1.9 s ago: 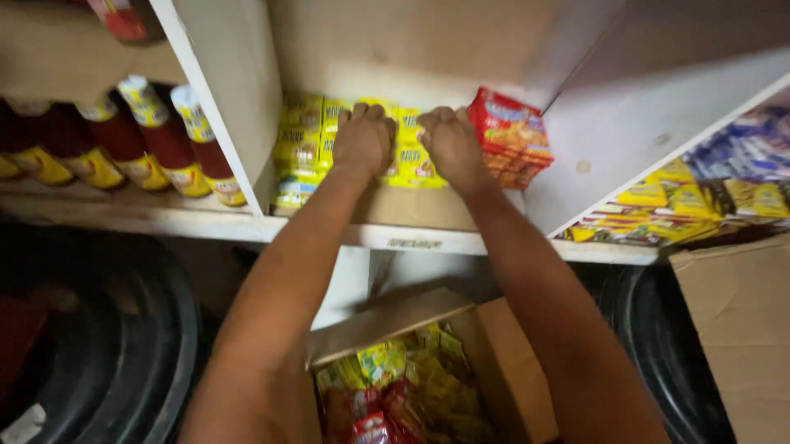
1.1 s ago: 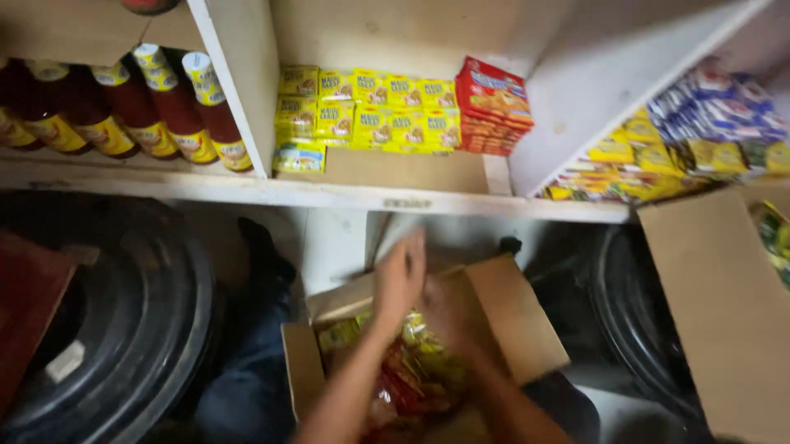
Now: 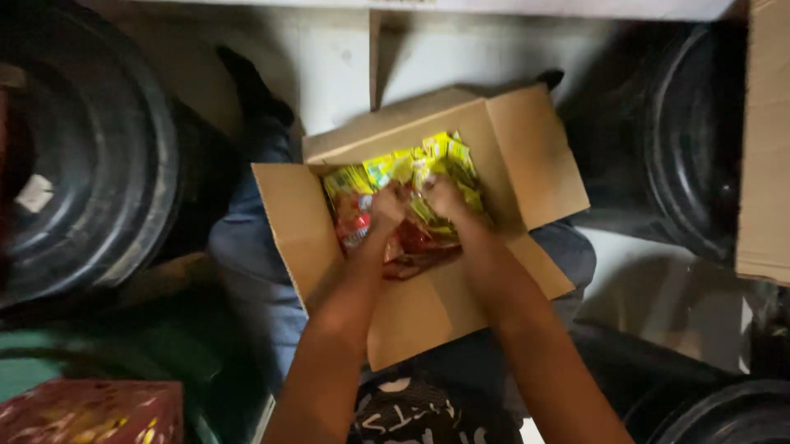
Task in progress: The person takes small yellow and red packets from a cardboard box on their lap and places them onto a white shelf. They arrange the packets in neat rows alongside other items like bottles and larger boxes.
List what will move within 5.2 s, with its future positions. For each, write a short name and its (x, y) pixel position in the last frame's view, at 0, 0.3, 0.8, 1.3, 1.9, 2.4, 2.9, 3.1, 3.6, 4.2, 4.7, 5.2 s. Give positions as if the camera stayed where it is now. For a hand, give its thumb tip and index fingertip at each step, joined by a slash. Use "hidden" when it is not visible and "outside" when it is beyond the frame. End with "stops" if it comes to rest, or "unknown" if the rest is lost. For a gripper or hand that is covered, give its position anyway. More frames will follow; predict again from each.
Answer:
yellow Magic Sarap packet: hidden hidden hidden (420, 196) (418, 182) (411, 167) (419, 128) (431, 93) outside outside outside outside
left hand: (409, 195)/(403, 193) (408, 187)/(407, 181) (423, 197)/(421, 182) (412, 196)/(421, 188) (413, 173)/(408, 184) (406, 164)/(407, 167) (405, 148)/(405, 154) (415, 112)/(413, 116) outside outside outside (434, 120)/(432, 116)
right hand: (424, 190)/(426, 189) (447, 181)/(446, 178) (448, 189)/(444, 183) (425, 190)/(427, 183) (423, 180)/(423, 181) (426, 174)/(426, 176) (439, 145)/(442, 132) (442, 131)/(447, 108) outside outside outside (424, 119)/(433, 119)

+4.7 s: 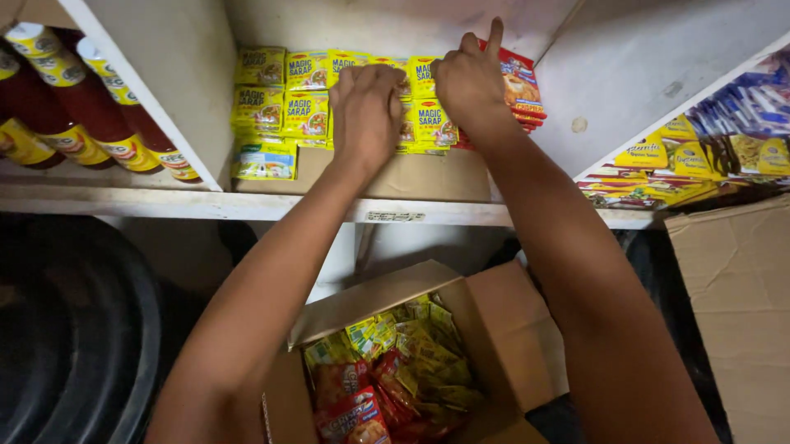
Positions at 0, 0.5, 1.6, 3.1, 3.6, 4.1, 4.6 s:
yellow Magic Sarap packet: (426, 76) (413, 86) stops
yellow Magic Sarap packet: hidden hidden hidden (365, 365) (364, 352) (370, 370) (390, 357)
left hand: (395, 97)/(402, 77) (421, 332)/(418, 324) (370, 403)/(362, 391) (364, 362)/(359, 360) (358, 369)/(358, 373) (366, 389)/(365, 382) (379, 385)/(370, 359)
right hand: (444, 74)/(446, 73) (410, 314)/(418, 311) (405, 366)/(405, 360) (371, 351)/(372, 352) (379, 351)/(377, 352) (393, 388)/(389, 373) (412, 374)/(409, 360)

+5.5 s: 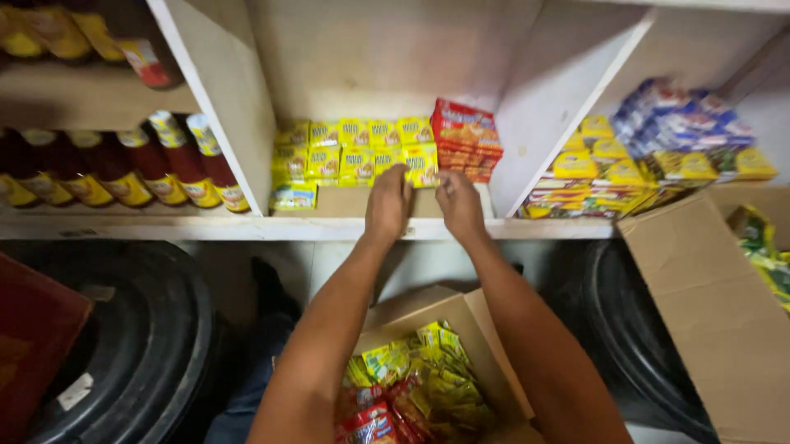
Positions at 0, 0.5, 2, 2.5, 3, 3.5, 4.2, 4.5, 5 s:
left hand: (407, 186)/(404, 167) (407, 185)/(410, 168) (413, 192)/(410, 182) (413, 191)/(410, 183) (387, 193)/(388, 191) (395, 365)/(396, 358) (395, 368)/(394, 355) (400, 365)/(397, 358) (401, 371)/(402, 367)
right hand: (439, 187)/(440, 175) (437, 177)/(434, 167) (440, 183)/(432, 172) (437, 182)/(432, 178) (440, 181)/(437, 175) (427, 193)/(422, 177) (431, 188)/(428, 169) (448, 234)/(448, 229) (453, 357)/(454, 353)

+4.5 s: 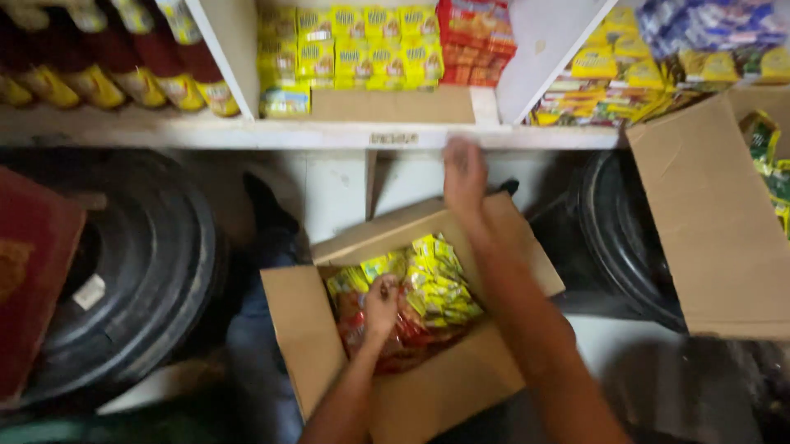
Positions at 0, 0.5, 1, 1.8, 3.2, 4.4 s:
yellow Magic Sarap packet: hidden hidden hidden (427, 252) (411, 266) (419, 259)
left hand: (393, 283)/(390, 277) (393, 289)/(393, 285) (418, 276)/(420, 266) (418, 253)/(413, 246) (399, 253)/(400, 264) (417, 267)/(410, 275)
right hand: (448, 153)/(448, 148) (442, 275)/(443, 272) (443, 266)/(442, 264) (433, 242)/(436, 237) (420, 247)/(409, 257) (434, 240)/(425, 251)

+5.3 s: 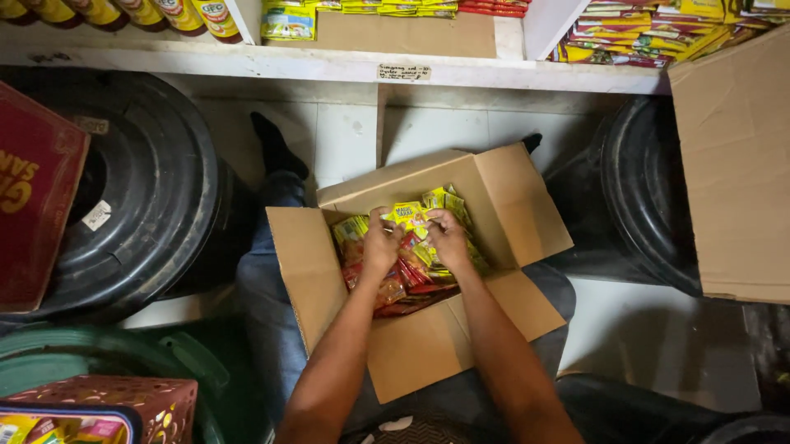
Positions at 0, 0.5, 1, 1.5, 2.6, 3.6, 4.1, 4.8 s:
yellow Magic Sarap packet: (409, 218) (410, 213) (408, 216) (411, 180) outside outside outside hidden
left hand: (402, 225)/(390, 211) (398, 223)/(400, 211) (399, 226)/(399, 217) (400, 207)/(399, 198) outside (408, 262)/(403, 259) stops
right hand: (427, 223)/(427, 215) (425, 217)/(421, 207) (418, 220)/(417, 213) (428, 203)/(426, 198) outside (406, 250)/(407, 252) (405, 256)/(408, 263) (407, 267)/(407, 269)

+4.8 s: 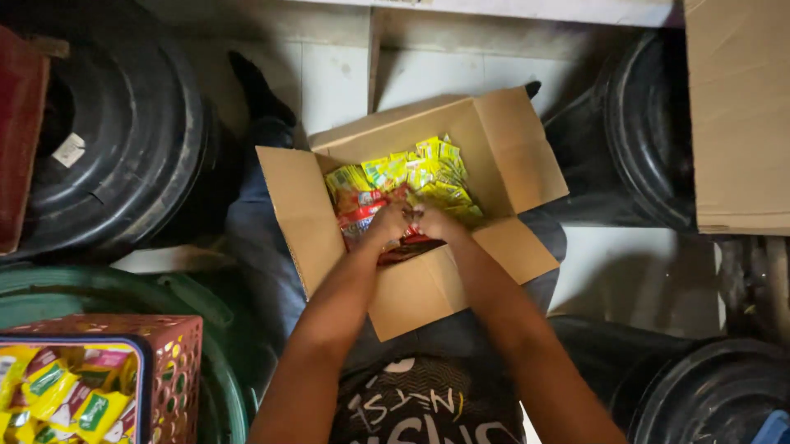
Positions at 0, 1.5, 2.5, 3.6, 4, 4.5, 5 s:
yellow Magic Sarap packet: hidden (427, 181) (406, 160) outside outside outside outside
left hand: (411, 215)/(410, 211) (421, 186)/(420, 180) (395, 169)/(396, 173) outside outside outside outside
right hand: (411, 220)/(412, 222) (433, 184)/(435, 178) (414, 163)/(414, 168) outside outside outside outside

